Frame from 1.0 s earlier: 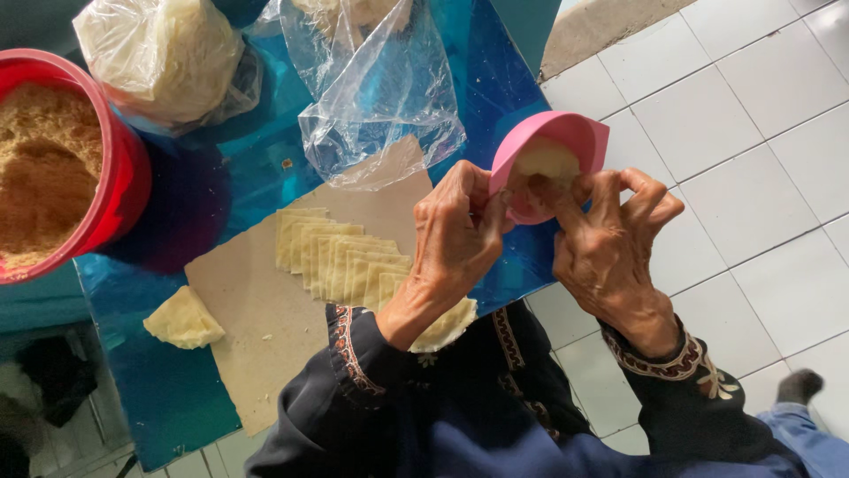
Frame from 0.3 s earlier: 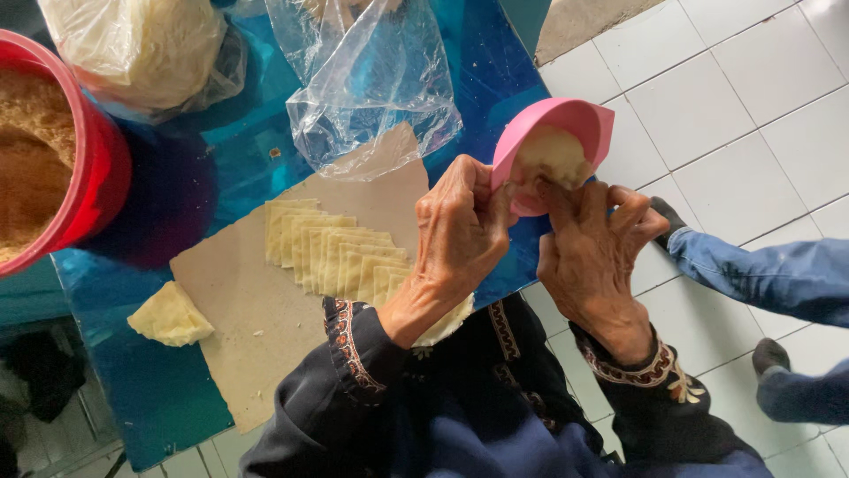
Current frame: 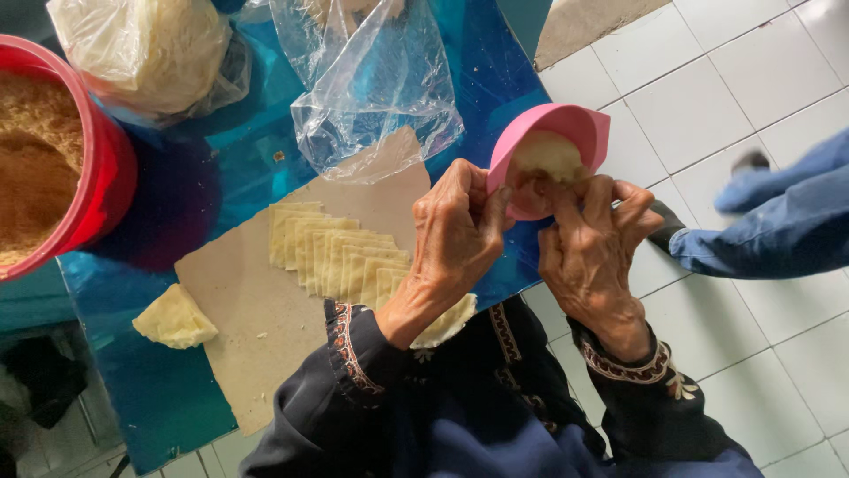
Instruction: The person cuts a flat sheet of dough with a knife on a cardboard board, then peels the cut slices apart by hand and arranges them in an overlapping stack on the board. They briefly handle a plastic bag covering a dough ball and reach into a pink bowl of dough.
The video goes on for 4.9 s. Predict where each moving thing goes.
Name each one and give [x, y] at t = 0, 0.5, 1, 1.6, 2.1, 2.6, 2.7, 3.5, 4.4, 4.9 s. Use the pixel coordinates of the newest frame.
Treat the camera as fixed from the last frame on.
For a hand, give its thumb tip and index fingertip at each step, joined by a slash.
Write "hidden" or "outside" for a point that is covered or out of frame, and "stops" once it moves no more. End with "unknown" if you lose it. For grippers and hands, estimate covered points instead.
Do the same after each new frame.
pink plastic bowl: [547, 159] [552, 164] [552, 164] [552, 164] [548, 166] [541, 158] [538, 158] [544, 171] [545, 170] [499, 142]
left hand: [508, 187]/[486, 195] [518, 196]/[494, 206] [513, 195]/[491, 203] [516, 199]/[495, 207] [508, 198]/[486, 205] [496, 184]/[480, 186] [496, 187]/[477, 190] [504, 205]/[484, 211] [507, 214]/[490, 220] [448, 155]/[446, 158]
right hand: [552, 227]/[545, 192] [559, 247]/[550, 192] [551, 230]/[536, 190] [569, 244]/[549, 200] [565, 241]/[547, 208] [546, 234]/[537, 196] [556, 239]/[547, 208] [547, 248]/[531, 223] [527, 249]/[510, 216] [572, 255]/[551, 231]

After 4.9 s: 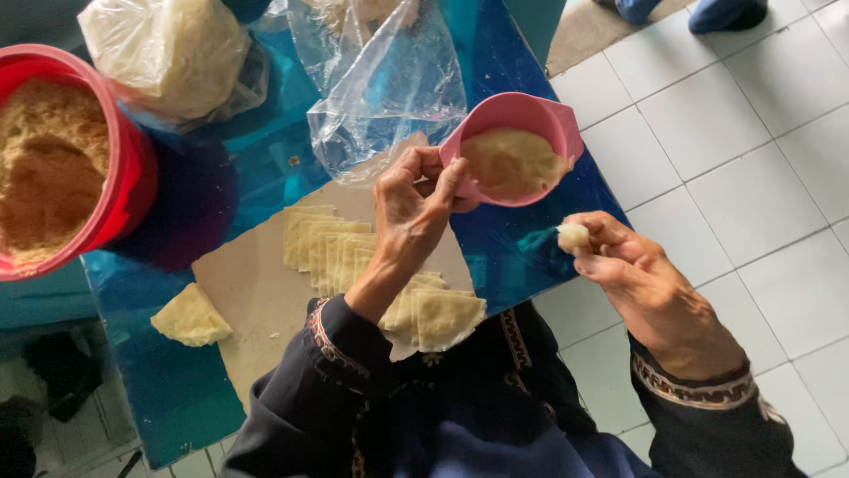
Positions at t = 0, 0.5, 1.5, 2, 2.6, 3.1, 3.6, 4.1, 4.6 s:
pink plastic bowl: [511, 149] [433, 70] stops
small lump of dough paste: [573, 238] [568, 232] [463, 285] [461, 267] [408, 227] [362, 193] [349, 172] [320, 147] [367, 214]
left hand: [460, 161]/[457, 163] [364, 49]/[356, 40] [458, 364]/[436, 308] [456, 378]/[438, 316] [452, 370]/[441, 318] [455, 367]/[444, 318] [381, 293]/[343, 250] [379, 286]/[350, 259] [379, 285]/[347, 254]
right hand: [583, 261]/[562, 237] [579, 267]/[566, 240] [474, 300]/[469, 281] [475, 300]/[469, 264] [422, 282]/[415, 224] [382, 250]/[367, 187] [369, 235]/[351, 169] [343, 211]/[324, 141] [377, 225]/[378, 211]

